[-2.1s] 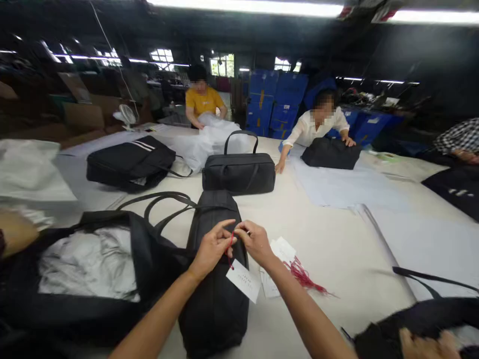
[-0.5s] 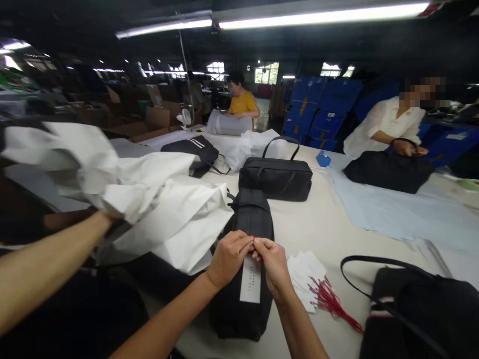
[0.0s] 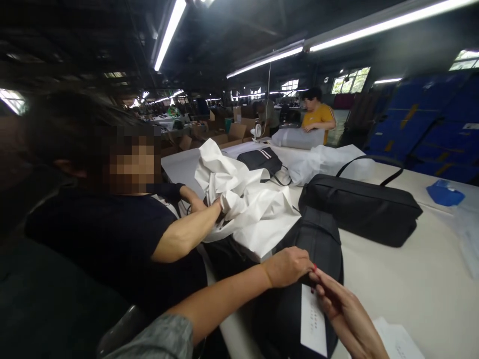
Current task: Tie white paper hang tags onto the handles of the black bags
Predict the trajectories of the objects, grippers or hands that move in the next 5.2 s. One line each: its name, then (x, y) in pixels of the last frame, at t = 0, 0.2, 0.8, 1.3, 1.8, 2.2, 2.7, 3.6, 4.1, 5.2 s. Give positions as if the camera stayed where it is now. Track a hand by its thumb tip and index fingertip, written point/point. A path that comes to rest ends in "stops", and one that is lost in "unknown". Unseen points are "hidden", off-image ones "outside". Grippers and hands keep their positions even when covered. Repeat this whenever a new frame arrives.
white hang tag with red string: (314, 319) (314, 316) (320, 309) (319, 309) (321, 311) (323, 315) (322, 316) (327, 317) (335, 324) (334, 312)
left hand: (315, 271)/(311, 271) (318, 270)/(316, 271) (315, 261)/(314, 262) (315, 266)/(318, 268) (316, 268)/(321, 271) (320, 272)/(324, 275) (319, 273)/(316, 275) (333, 267)/(326, 266) (336, 271)/(327, 268) (330, 276)/(327, 279)
right hand: (321, 277)/(315, 269) (326, 276)/(320, 268) (317, 265)/(311, 256) (315, 262)/(311, 263) (322, 266)/(319, 270) (323, 272)/(322, 279) (320, 273)/(318, 276) (334, 282)/(324, 275) (333, 278)/(329, 280) (329, 303)/(332, 292)

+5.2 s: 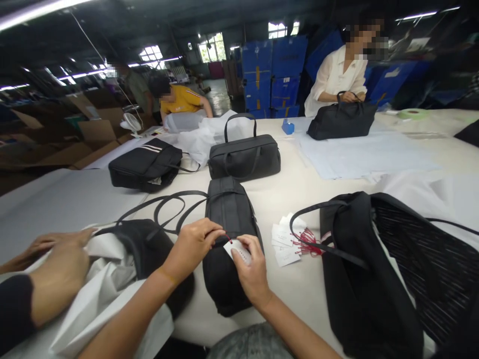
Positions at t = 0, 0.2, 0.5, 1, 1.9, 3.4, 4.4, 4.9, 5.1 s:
black duffel bag: (231, 244) (231, 244) (231, 244) (231, 244) (231, 244) (231, 244) (231, 244) (235, 219) (251, 203)
white hang tag with red string: (238, 251) (225, 247) (220, 248) (247, 254) (226, 269) (259, 267) (264, 256) hidden hidden
left hand: (224, 231)/(225, 234) (214, 234)/(214, 240) (195, 238)/(200, 246) (207, 261)/(200, 273) (214, 272)/(209, 285) (216, 215)/(228, 210) unknown
right hand: (235, 248)/(236, 238) (221, 249)/(226, 243) (218, 254)/(219, 242) (212, 259)/(212, 267) (235, 275)/(221, 263) (264, 261)/(263, 269) (278, 245)/(278, 237) (282, 226)/(282, 215) unknown

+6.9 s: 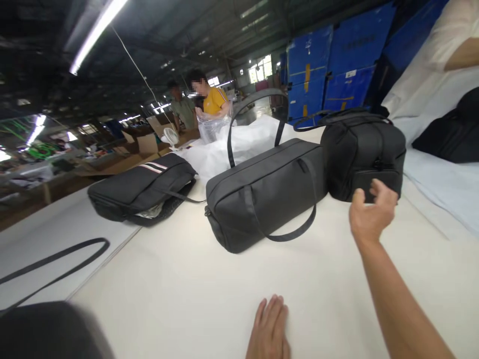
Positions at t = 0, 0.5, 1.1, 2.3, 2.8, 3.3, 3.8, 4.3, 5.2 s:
black duffel bag: (362, 158) (384, 158) stops
black duffel bag: (266, 194) (244, 200) hidden hidden hidden hidden hidden hidden hidden
left hand: (274, 334)/(288, 306) (278, 344)/(292, 317) outside/(158, 353) unknown
right hand: (361, 189)/(377, 178) (277, 214)/(273, 216) unknown

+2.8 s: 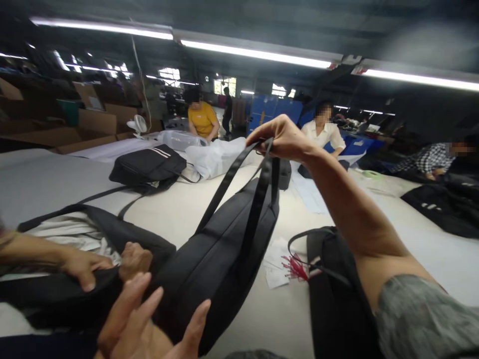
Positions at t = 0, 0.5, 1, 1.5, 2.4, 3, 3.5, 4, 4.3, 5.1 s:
white hang tag with red string: hidden hidden hidden hidden (273, 314) (266, 323) (272, 336) (259, 318) (263, 320) (254, 332)
right hand: (254, 149)/(245, 149) (227, 221)/(227, 203) (239, 286)/(241, 270) (289, 274)/(292, 278) (283, 307)/(281, 303) (281, 311)/(280, 308) unknown

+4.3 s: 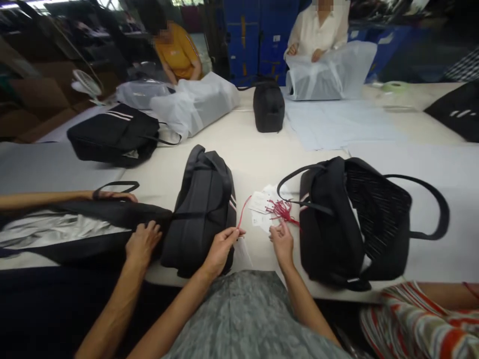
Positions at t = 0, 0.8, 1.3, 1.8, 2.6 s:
white hang tag with red string: (241, 255) (229, 267) (214, 254) (211, 241) (209, 239)
left hand: (240, 231)/(244, 234) (228, 246)/(227, 245) (203, 238)/(201, 237) (200, 214)/(199, 215) (200, 208)/(200, 208)
right hand: (271, 226)/(274, 220) (231, 230)/(225, 232) (224, 215)/(221, 217) (212, 204)/(212, 207) (204, 208)/(204, 211)

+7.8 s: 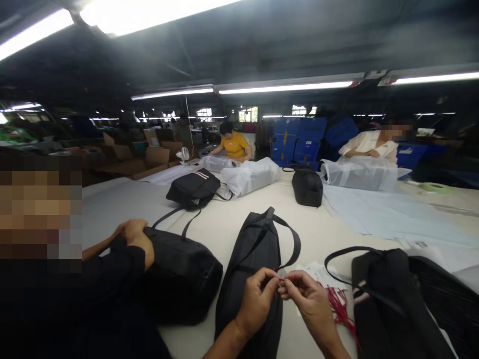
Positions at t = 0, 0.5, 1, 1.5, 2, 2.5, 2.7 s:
left hand: (280, 280)/(281, 284) (278, 277)/(277, 283) (276, 269)/(279, 268) (274, 279)/(280, 275) (275, 280)/(273, 273) (273, 282)/(276, 280) (272, 284)/(279, 283)
right hand: (284, 282)/(285, 283) (285, 280)/(280, 280) (278, 266)/(276, 272) (277, 274)/(274, 283) (276, 275)/(274, 283) (275, 276)/(272, 284) (276, 277)/(274, 289)

